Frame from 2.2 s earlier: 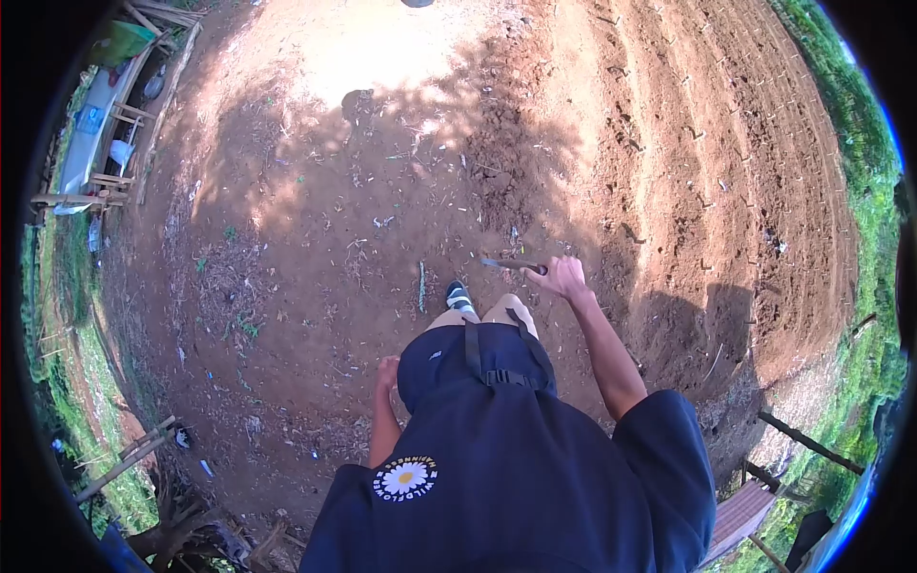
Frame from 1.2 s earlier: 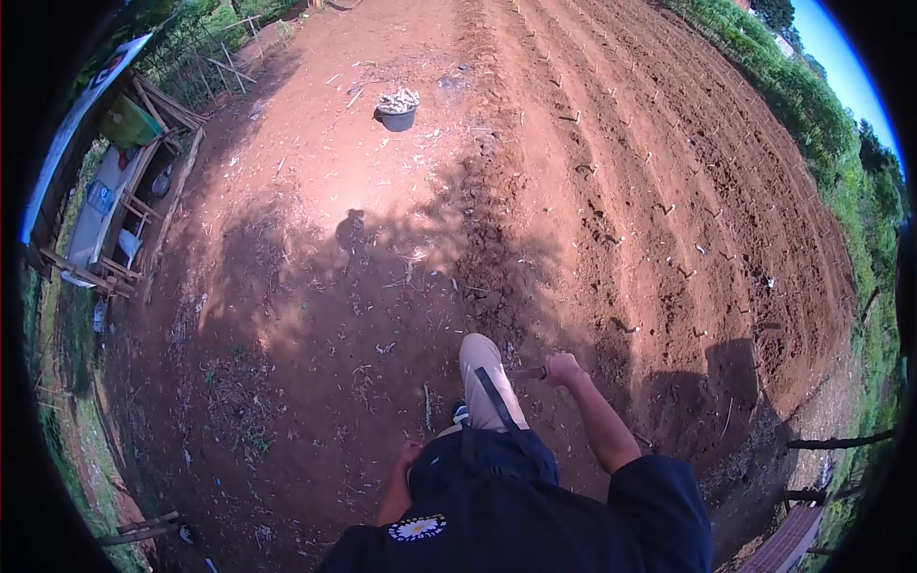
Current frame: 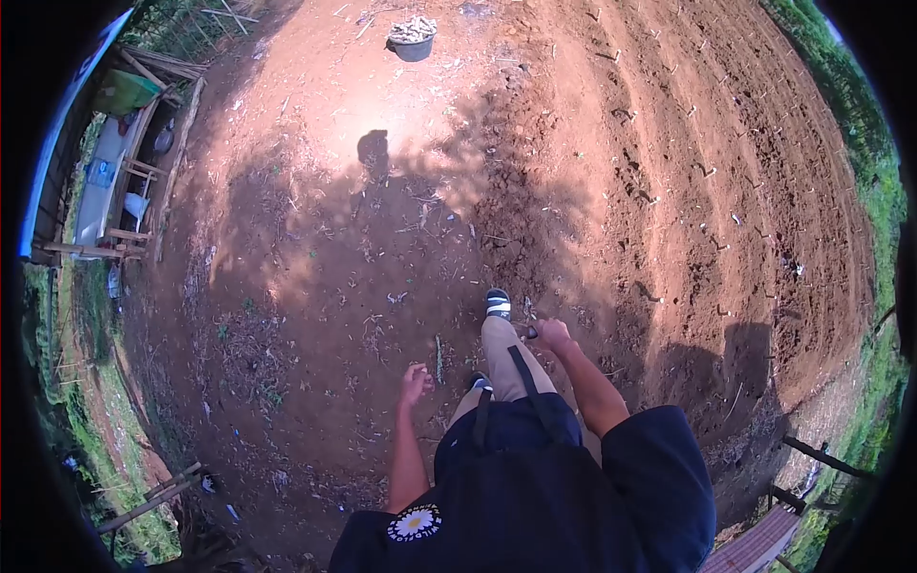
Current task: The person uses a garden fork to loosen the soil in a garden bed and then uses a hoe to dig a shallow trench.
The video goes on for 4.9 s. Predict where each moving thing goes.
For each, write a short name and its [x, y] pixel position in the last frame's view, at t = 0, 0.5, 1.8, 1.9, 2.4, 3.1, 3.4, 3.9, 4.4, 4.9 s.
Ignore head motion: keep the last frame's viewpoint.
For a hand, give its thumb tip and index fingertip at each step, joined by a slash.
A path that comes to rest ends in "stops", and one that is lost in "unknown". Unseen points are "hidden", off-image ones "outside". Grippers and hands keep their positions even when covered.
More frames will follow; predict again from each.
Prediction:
garden fork with wooden shaft: [527, 335] [518, 345] [528, 405] [527, 405] [513, 398] [522, 404] [515, 396] [513, 408] [524, 402] [529, 404]
left hand: [425, 368]/[426, 365] [426, 490]/[427, 485] [511, 430]/[521, 431] [509, 435]/[519, 437] [468, 477]/[467, 475] [454, 501]/[452, 499] [444, 498]/[443, 496] [419, 474]/[418, 471] [444, 469]/[442, 468] [441, 435]/[441, 433]
right hand: [527, 341]/[536, 331] [524, 335]/[534, 328] [519, 440]/[526, 439] [516, 447]/[524, 446] [501, 482]/[508, 473] [526, 453]/[537, 442] [523, 385]/[546, 373] [522, 408]/[545, 394] [535, 398]/[551, 383] [535, 395]/[547, 386]

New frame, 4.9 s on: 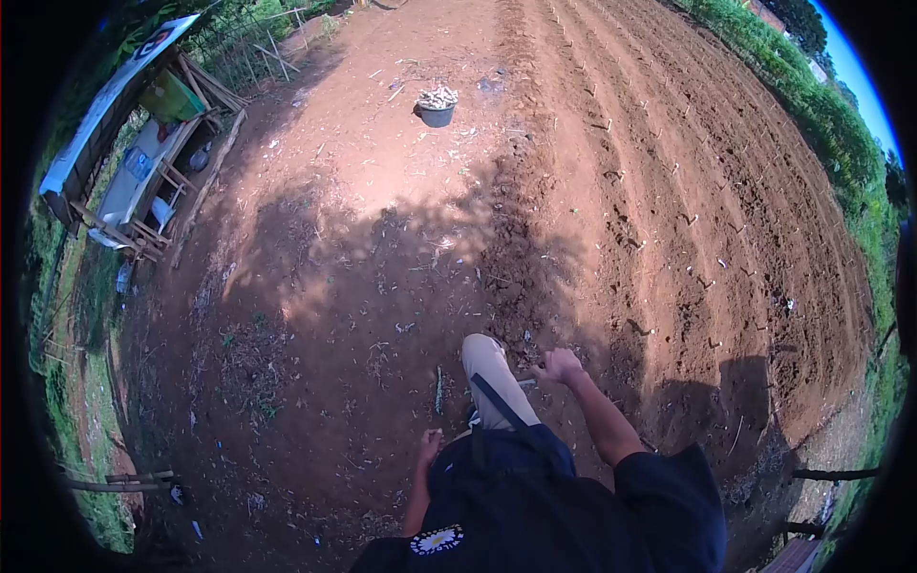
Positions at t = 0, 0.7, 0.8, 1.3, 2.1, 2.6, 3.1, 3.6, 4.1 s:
garden fork with wooden shaft: [527, 381] [532, 359] [535, 354] [488, 317] [492, 349] [495, 342] [511, 334] [504, 353] [511, 392]
left hand: [439, 429]/[438, 431] [437, 419]/[436, 423] [436, 414]/[435, 419] [423, 386]/[421, 385] [416, 497]/[413, 497] [419, 448]/[416, 448] [446, 407]/[442, 408] [405, 466]/[403, 462] [419, 525]/[419, 524]
right hand: [533, 369]/[544, 366] [531, 374]/[542, 372] [532, 369]/[542, 369] [477, 320]/[494, 325] [485, 348]/[503, 352] [487, 348]/[502, 351] [507, 345]/[520, 348] [505, 349]/[522, 351] [504, 406]/[518, 408]

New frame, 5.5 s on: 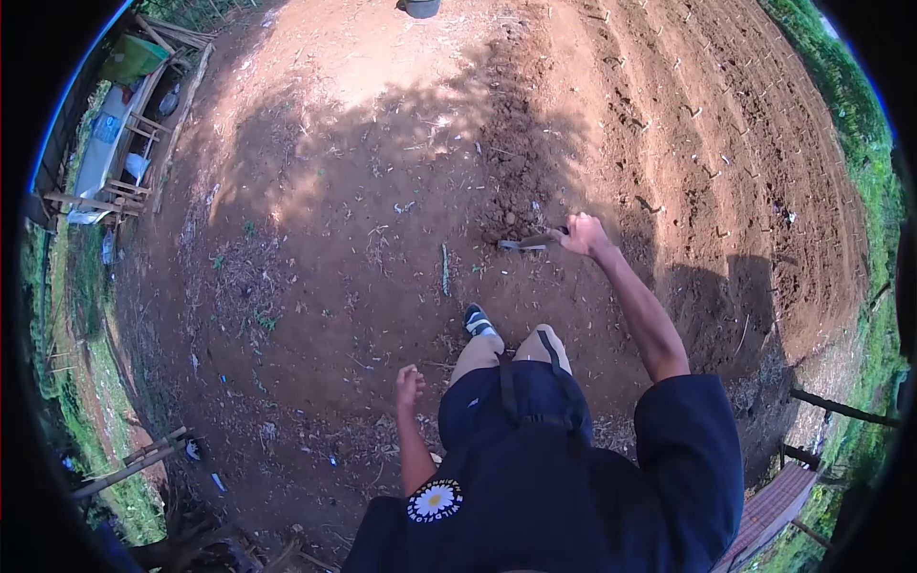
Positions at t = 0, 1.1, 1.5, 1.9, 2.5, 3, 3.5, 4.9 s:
garden fork with wooden shaft: [539, 239] [544, 278] [545, 277] [552, 259] [548, 220] [533, 248] [545, 247] [513, 237]
left hand: [413, 369]/[413, 367] [415, 354]/[416, 354] [435, 323]/[435, 323] [436, 340]/[435, 343] [440, 282]/[438, 285] [411, 385]/[411, 386] [411, 333]/[411, 335] [373, 353]/[373, 354]
right hand: [553, 232]/[571, 227] [548, 275]/[568, 275] [548, 289]/[559, 289] [550, 277]/[560, 282] [544, 216]/[559, 225] [544, 248]/[563, 251] [543, 250]/[557, 255] [525, 227]/[540, 233]

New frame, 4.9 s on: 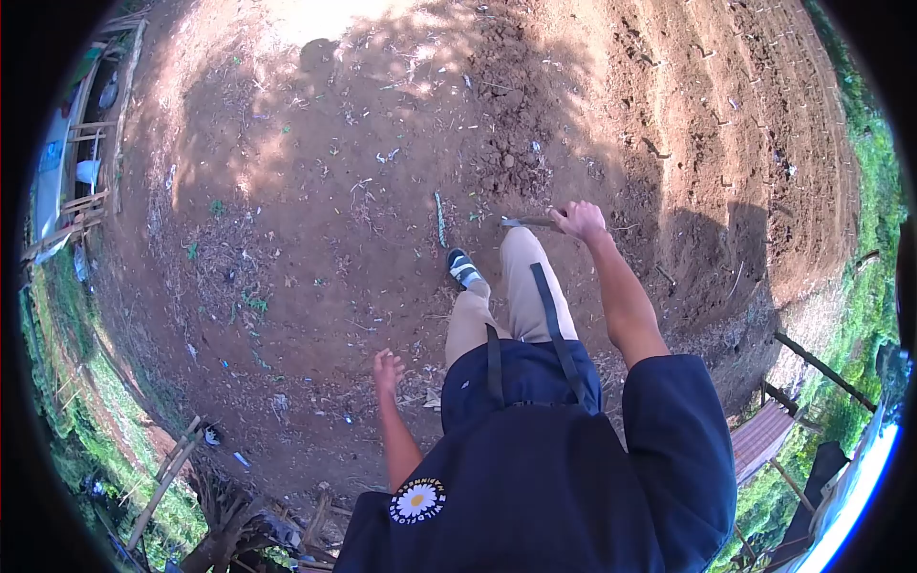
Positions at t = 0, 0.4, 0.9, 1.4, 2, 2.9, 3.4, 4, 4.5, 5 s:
garden fork with wooden shaft: [534, 221] [533, 220] [549, 210] [563, 203] [560, 244] [558, 313] [576, 332] [579, 289] [585, 289] [610, 377]
left hand: [390, 353]/[389, 350] [406, 363]/[404, 362] [434, 300]/[430, 297] [476, 298]/[468, 291] [480, 405]/[476, 401] [502, 433]/[499, 428] [497, 458]/[496, 456] [474, 423]/[470, 417] [505, 434]/[501, 430] [461, 423]/[455, 419]
right hand: [550, 212]/[563, 214] [549, 215]/[566, 222] [551, 231]/[569, 232] [573, 216]/[585, 214] [573, 237]/[589, 231] [561, 382]/[565, 372] [576, 359]/[584, 348] [589, 306]/[598, 304] [594, 296]/[604, 291] [660, 365]/[672, 350]

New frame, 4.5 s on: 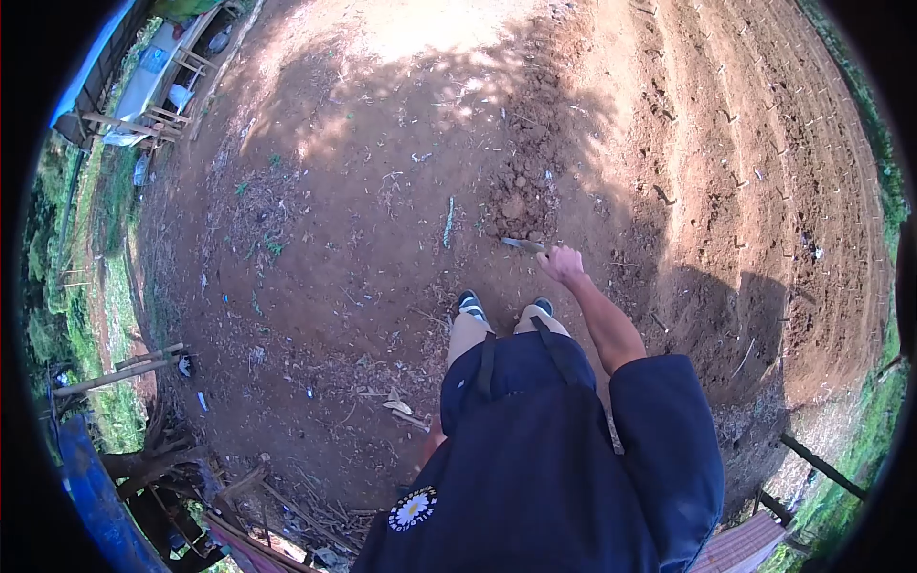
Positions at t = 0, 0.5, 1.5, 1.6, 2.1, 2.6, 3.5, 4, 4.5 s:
garden fork with wooden shaft: [533, 249] [494, 248] [506, 276] [507, 278] [513, 276] [508, 228] [460, 228] [462, 232] [508, 218]
left hand: [428, 408]/[426, 405] [391, 383]/[388, 381] [367, 388]/[363, 386] [369, 369]/[366, 368] [378, 327]/[380, 326] [385, 296]/[383, 296] [379, 354]/[379, 353] [384, 321]/[384, 320] [414, 302]/[410, 301]
right hand: [540, 254]/[555, 260] [539, 218]/[566, 224] [518, 288]/[528, 275] [518, 289]/[523, 276] [502, 281]/[522, 280] [492, 231]/[504, 239] [451, 219]/[466, 221] [449, 228]/[465, 237] [512, 223]/[519, 229]

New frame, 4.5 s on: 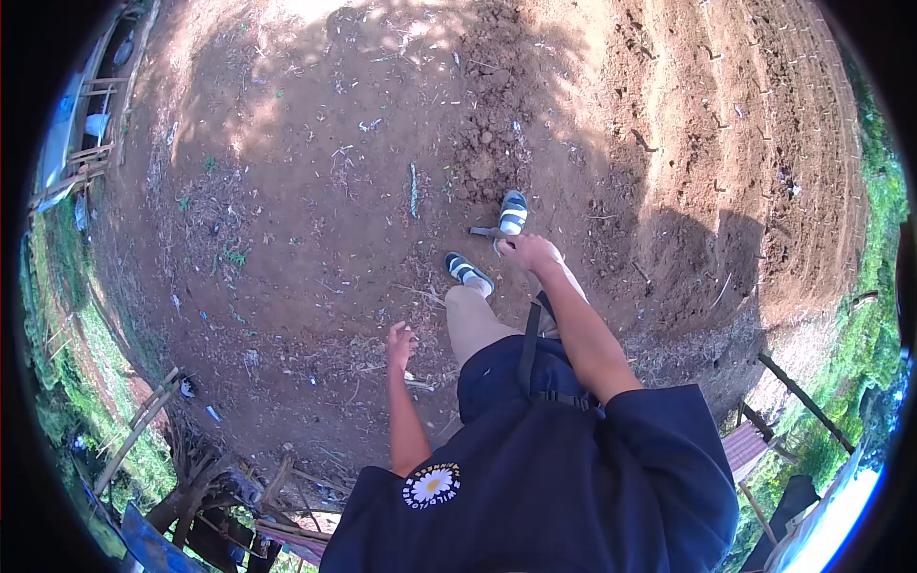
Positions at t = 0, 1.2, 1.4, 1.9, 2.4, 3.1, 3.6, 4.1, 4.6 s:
garden fork with wooden shaft: [496, 235] [502, 255] [502, 247] [462, 211] [479, 253] [472, 235] [495, 230] [489, 258] [494, 274]
left hand: [409, 327]/[404, 321] [397, 370]/[396, 366] [395, 365]/[393, 362] [374, 337]/[369, 329] [408, 416]/[408, 412] [404, 375]/[399, 368] [417, 363]/[414, 354] [414, 439]/[413, 438] [415, 428]/[412, 421]
right hand: [502, 245]/[508, 242] [495, 245]/[503, 241] [494, 249]/[511, 244] [451, 216]/[469, 219] [455, 227]/[469, 223] [460, 229]/[476, 228] [491, 200]/[503, 195] [485, 221]/[506, 216] [482, 240]/[503, 228]

